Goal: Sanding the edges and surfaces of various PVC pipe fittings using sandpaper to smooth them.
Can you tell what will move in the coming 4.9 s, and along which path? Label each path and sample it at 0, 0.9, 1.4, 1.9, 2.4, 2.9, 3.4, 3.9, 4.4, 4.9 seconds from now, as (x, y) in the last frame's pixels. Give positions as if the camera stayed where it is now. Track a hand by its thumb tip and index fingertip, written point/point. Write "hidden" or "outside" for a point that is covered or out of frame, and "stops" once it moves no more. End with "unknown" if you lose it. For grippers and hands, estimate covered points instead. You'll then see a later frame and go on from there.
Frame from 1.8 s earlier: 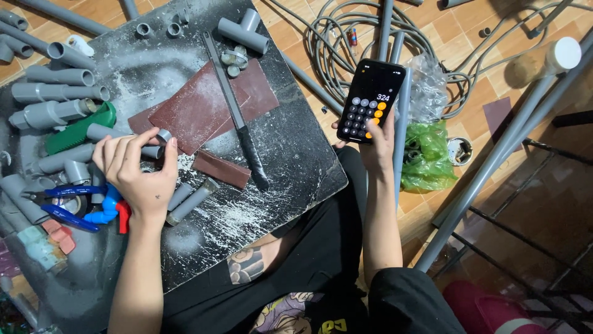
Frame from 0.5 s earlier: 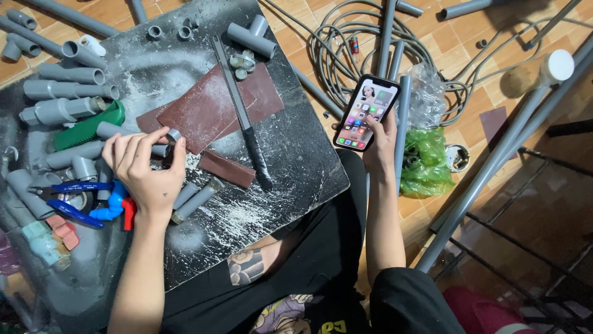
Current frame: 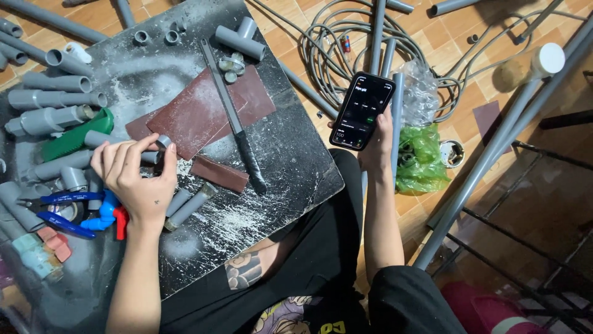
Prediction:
black smartphone: (362, 110) (363, 111) (358, 108) (353, 112) (356, 103) (324, 126) stops
small gray PVC ring: (163, 142) (164, 142) (166, 142) (163, 141) (161, 147) (148, 151) (135, 153) (151, 135) (175, 153) (188, 126)
left hand: (168, 144)/(159, 137) (169, 144)/(159, 139) (173, 140)/(161, 135) (171, 141)/(159, 134) (169, 147)/(156, 141) (155, 152)/(139, 147) (141, 155)/(124, 152) (127, 152)/(127, 159) (163, 151)/(154, 144) (166, 148)/(154, 143)
right hand: (377, 117)/(368, 90) (370, 125)/(375, 88) (385, 107)/(376, 85) (378, 105)/(363, 91) (366, 90)/(371, 91) (338, 59)/(334, 43) (142, 156)/(146, 149) (157, 141)/(158, 137) (188, 150)/(176, 145) (196, 131)/(182, 126)

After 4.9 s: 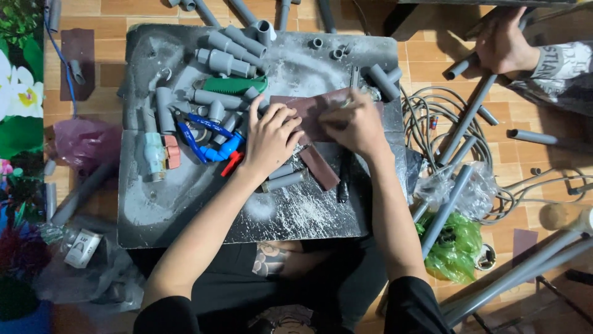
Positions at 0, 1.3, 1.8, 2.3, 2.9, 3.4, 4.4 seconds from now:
small gray PVC ring: (323, 121) (319, 134) (332, 119) (335, 117) (325, 125) (319, 129) (334, 118)
right hand: (325, 127)/(322, 118) (323, 142)/(318, 131) (331, 124)/(331, 113) (333, 124)/(336, 114) (326, 131)/(326, 117) (323, 139)/(320, 126) (335, 125)/(337, 115)

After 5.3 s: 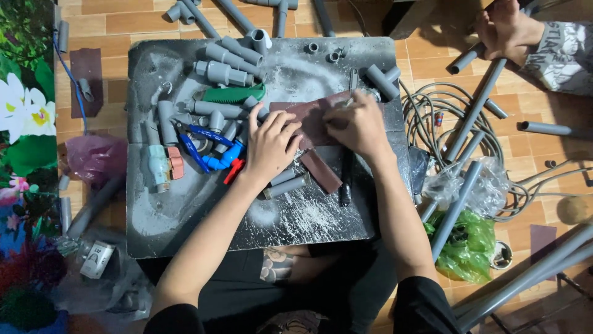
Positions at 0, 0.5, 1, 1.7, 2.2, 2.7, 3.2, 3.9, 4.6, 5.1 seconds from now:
right hand: (328, 129)/(330, 119) (324, 137)/(321, 129) (324, 136)/(322, 126) (325, 129)/(325, 121) (320, 125)/(324, 123) (321, 129)/(323, 122) (328, 123)/(326, 111) (329, 126)/(330, 116) (323, 131)/(322, 120) (329, 124)/(332, 112)

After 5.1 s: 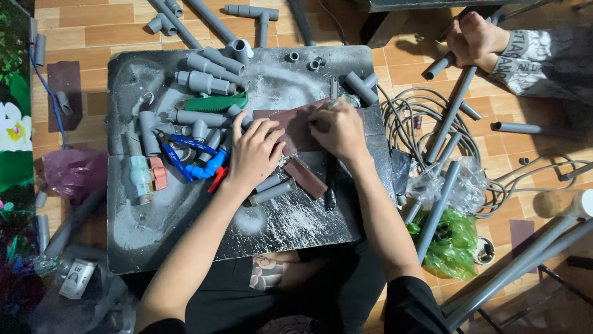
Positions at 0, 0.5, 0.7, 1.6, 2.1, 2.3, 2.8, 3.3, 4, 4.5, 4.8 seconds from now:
small gray PVC ring: (313, 123) (302, 141) (317, 123) (307, 127) (307, 128) (304, 129) (292, 132) (293, 133) (292, 133) (284, 135) (279, 138)
left hand: (283, 139)/(280, 132) (283, 140)/(282, 132) (283, 139)/(281, 132) (290, 136)/(288, 127) (293, 132)/(299, 127) (287, 134)/(302, 128) (293, 136)/(294, 129) (293, 134)/(297, 126) (303, 140)/(291, 124) (289, 135)/(285, 123) (280, 134)/(278, 133)
right hand: (313, 130)/(315, 119) (299, 148)/(302, 137) (312, 133)/(318, 120) (306, 136)/(310, 123) (305, 136)/(309, 120) (306, 136)/(310, 129) (297, 134)/(295, 124) (296, 135)/(293, 130) (294, 139)/(300, 136) (297, 133)/(298, 133) (295, 139)/(293, 137)

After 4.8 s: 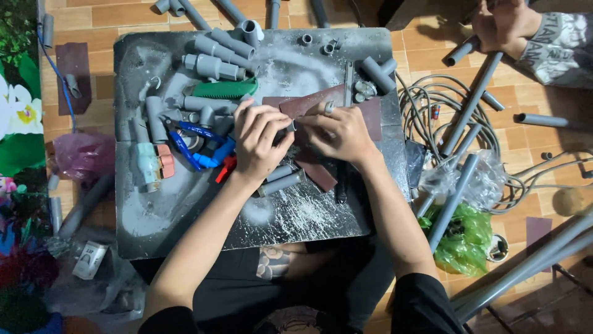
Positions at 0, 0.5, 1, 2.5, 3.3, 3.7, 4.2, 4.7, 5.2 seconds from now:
small gray PVC ring: (291, 124) (287, 121) (291, 119) (302, 136) (301, 119) (306, 110) (311, 122) (309, 132) (306, 127)
left hand: (293, 121)/(290, 119) (285, 116)/(285, 118) (290, 119)/(288, 111) (302, 136)/(303, 126) (296, 120)/(295, 116) (282, 117)/(289, 117) (296, 130)/(288, 123) stops
right hand: (308, 126)/(306, 124) (299, 135)/(297, 131) (306, 127)/(325, 134) (307, 131)/(308, 129) (306, 125)/(309, 110) (312, 115)/(309, 111) (317, 125)/(315, 119) (312, 134)/(311, 129) (310, 131)/(309, 123)

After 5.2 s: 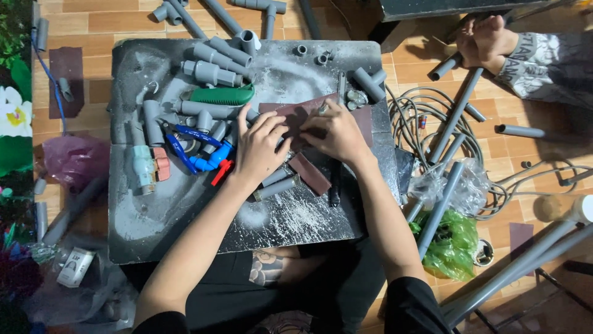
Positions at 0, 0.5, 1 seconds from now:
small gray PVC ring: (304, 132) (304, 114) hidden
left hand: (291, 134)/(287, 128) (273, 93)/(292, 101) (276, 78)/(313, 76)
right hand: (308, 135)/(306, 128) (347, 94)/(330, 78) (296, 90)/(289, 44)

